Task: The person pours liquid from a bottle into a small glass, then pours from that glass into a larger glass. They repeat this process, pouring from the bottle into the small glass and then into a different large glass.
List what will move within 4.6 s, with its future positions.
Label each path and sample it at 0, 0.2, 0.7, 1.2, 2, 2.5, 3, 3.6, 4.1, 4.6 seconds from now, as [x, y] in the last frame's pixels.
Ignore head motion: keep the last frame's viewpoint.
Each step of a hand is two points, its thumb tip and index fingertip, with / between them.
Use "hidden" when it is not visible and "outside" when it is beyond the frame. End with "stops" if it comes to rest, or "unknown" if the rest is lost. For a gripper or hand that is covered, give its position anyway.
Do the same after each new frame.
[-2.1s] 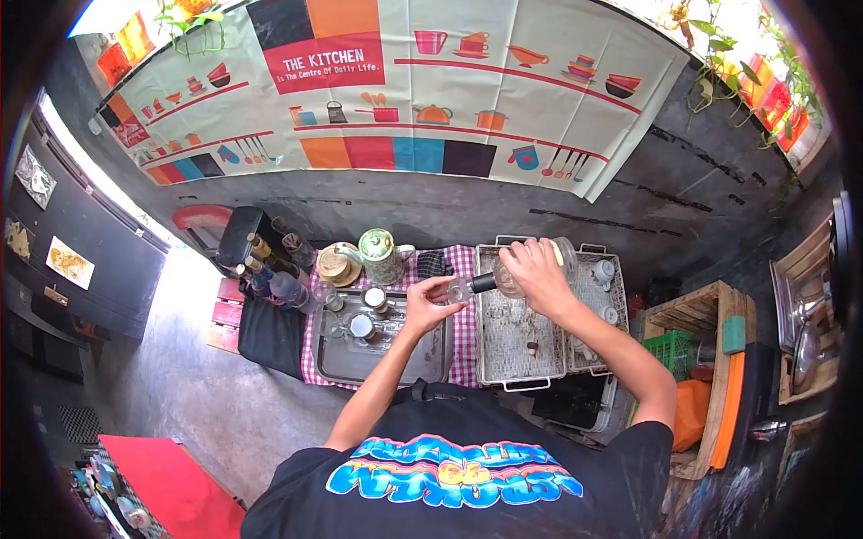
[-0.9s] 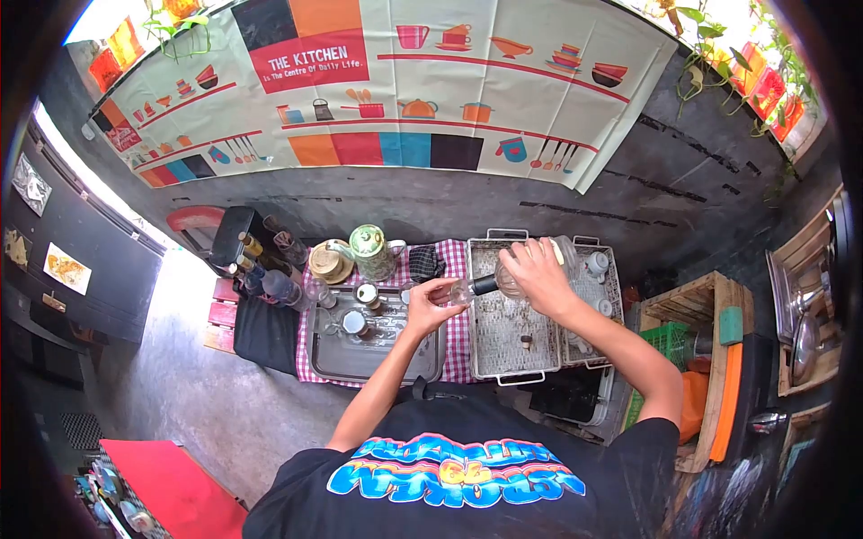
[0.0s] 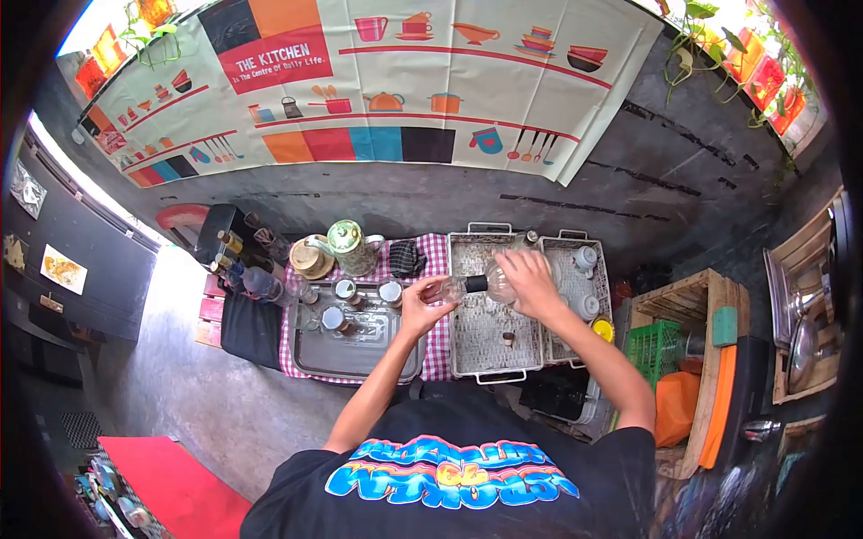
clear glass bottle with black neck: [504, 282] [498, 285] [492, 292] [490, 295] stops
small clear shot glass: [449, 290] [451, 289] [447, 294] [448, 295] [377, 304] [283, 309] [253, 313] [249, 315] [249, 317] [266, 295]
left hand: [457, 303]/[448, 278] [461, 301]/[451, 277] [462, 303]/[445, 283] [462, 304]/[445, 286] [388, 314]/[371, 296] [295, 316]/[280, 302] [262, 319]/[251, 306] [257, 320]/[247, 308] [257, 321]/[248, 309] [273, 304]/[263, 285]
right hand: [514, 292]/[500, 257] [500, 303]/[501, 263] [481, 308]/[498, 272] [482, 311]/[503, 275] [431, 320]/[438, 302] [316, 304]/[319, 297] [310, 288]/[314, 279] [320, 294]/[314, 288] [314, 282]/[316, 296] [321, 272]/[327, 287]

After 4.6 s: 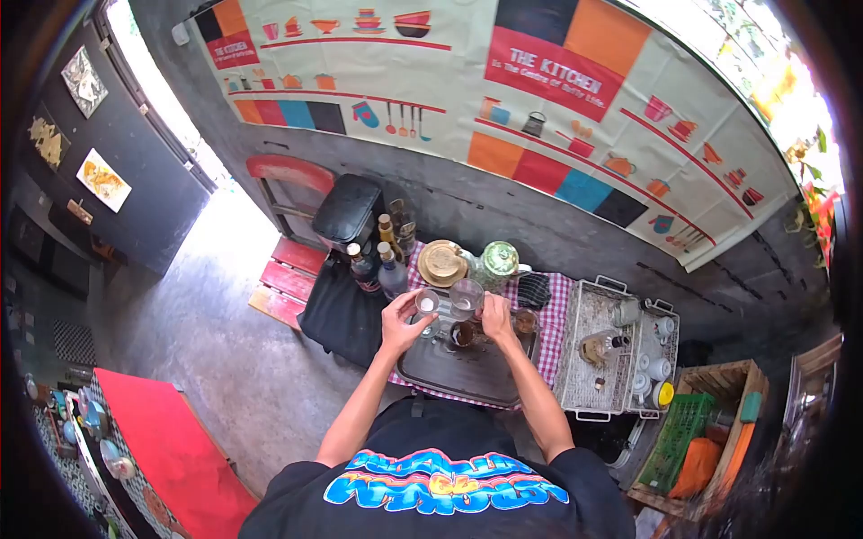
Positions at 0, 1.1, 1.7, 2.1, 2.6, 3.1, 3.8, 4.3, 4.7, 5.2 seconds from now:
small clear shot glass: [426, 303] [498, 312] [506, 319] [511, 320] [511, 322] [509, 324] [487, 323] [426, 318] [401, 312] [397, 308]
clear glass mug: [465, 298] [515, 323] [517, 327] [520, 328] [521, 329] [518, 328] [500, 326] [473, 312] [441, 294] [435, 297]
left hand: [434, 315]/[424, 291] [499, 328]/[500, 301] [503, 332]/[510, 308] [506, 332]/[517, 311] [507, 334]/[519, 314] [502, 335]/[519, 318] [483, 335]/[496, 318] [435, 325]/[423, 304] [407, 324]/[394, 304] [403, 318]/[392, 298]
right hand: [486, 292]/[481, 307] [541, 322]/[535, 334] [545, 325]/[538, 336] [548, 325]/[542, 336] [547, 326]/[541, 337] [544, 325]/[537, 335] [526, 324]/[519, 336] [495, 310]/[484, 326] [453, 286]/[454, 304] [442, 296]/[447, 305]

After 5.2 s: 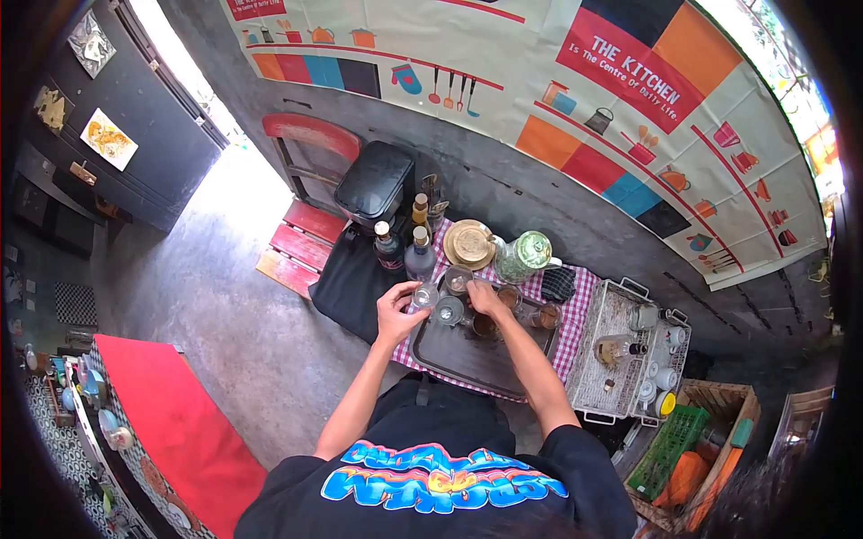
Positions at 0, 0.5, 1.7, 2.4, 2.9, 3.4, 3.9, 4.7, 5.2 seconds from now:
clear glass bottle with black neck: [614, 350] [614, 350] [614, 350] [621, 348] [615, 344] [614, 340] [625, 345] [644, 332] [657, 326]
small clear shot glass: [425, 296] [427, 299] [455, 309] [575, 336] [594, 350] [602, 356] [607, 358] [621, 342] [620, 339]
left hand: [431, 308]/[420, 285] [433, 310]/[424, 287] [464, 322]/[457, 295] [579, 349]/[579, 325] [599, 361]/[597, 339] [606, 367]/[605, 346] [611, 369]/[609, 346] [622, 357]/[626, 329] [618, 354]/[624, 326]
right hand: [467, 281]/[470, 290] [467, 280]/[470, 287] [497, 316]/[511, 296] [617, 346]/[643, 352] [618, 358]/[638, 336] [611, 350]/[642, 333] [630, 355]/[649, 339] [646, 351]/[654, 326] [660, 341]/[657, 324]

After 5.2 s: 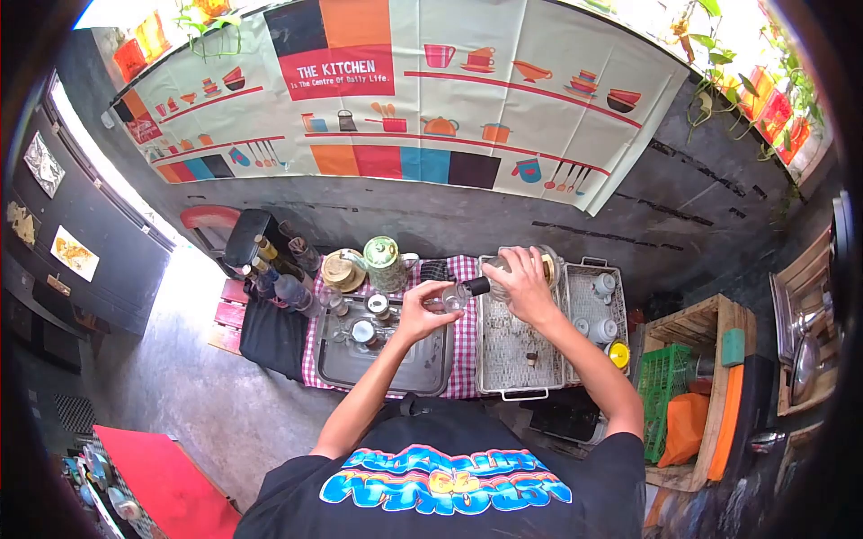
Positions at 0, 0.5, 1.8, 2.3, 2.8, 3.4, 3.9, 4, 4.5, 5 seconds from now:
clear glass bottle with black neck: [518, 274] [515, 269] [514, 263] [517, 260] [518, 259] [529, 261] [541, 265] [542, 269] [523, 305] [521, 317]
small clear shot glass: [454, 298] [449, 297] [446, 298] [449, 296] [452, 297] [461, 300] [474, 302] [476, 302] [478, 310] [475, 318]
left hand: [459, 313]/[454, 283] [457, 312]/[450, 282] [454, 315]/[448, 284] [457, 312]/[451, 282] [458, 313]/[453, 284] [468, 316]/[464, 287] [481, 318]/[477, 290] [483, 317]/[479, 289] [490, 320]/[478, 298] [490, 327]/[476, 308]
right hand: [511, 285]/[486, 266] [506, 278]/[481, 261] [487, 281]/[476, 264] [492, 276]/[477, 261] [494, 277]/[478, 262] [503, 279]/[490, 267] [521, 282]/[505, 270] [531, 283]/[510, 270] [512, 318]/[529, 287] [506, 324]/[531, 303]

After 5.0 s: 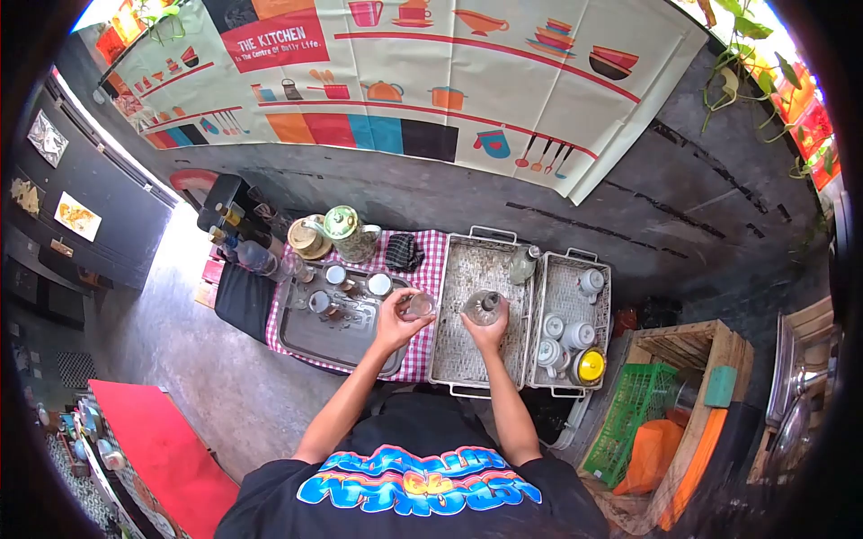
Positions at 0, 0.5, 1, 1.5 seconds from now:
small clear shot glass: [418, 306] [420, 305] [399, 311] [317, 297]
left hand: [433, 318]/[421, 295] [434, 317]/[421, 293] [414, 322]/[401, 300] [327, 306]/[315, 286]
right hand: [464, 313]/[495, 294] [459, 319]/[491, 296] [477, 339]/[500, 330] [386, 318]/[390, 310]

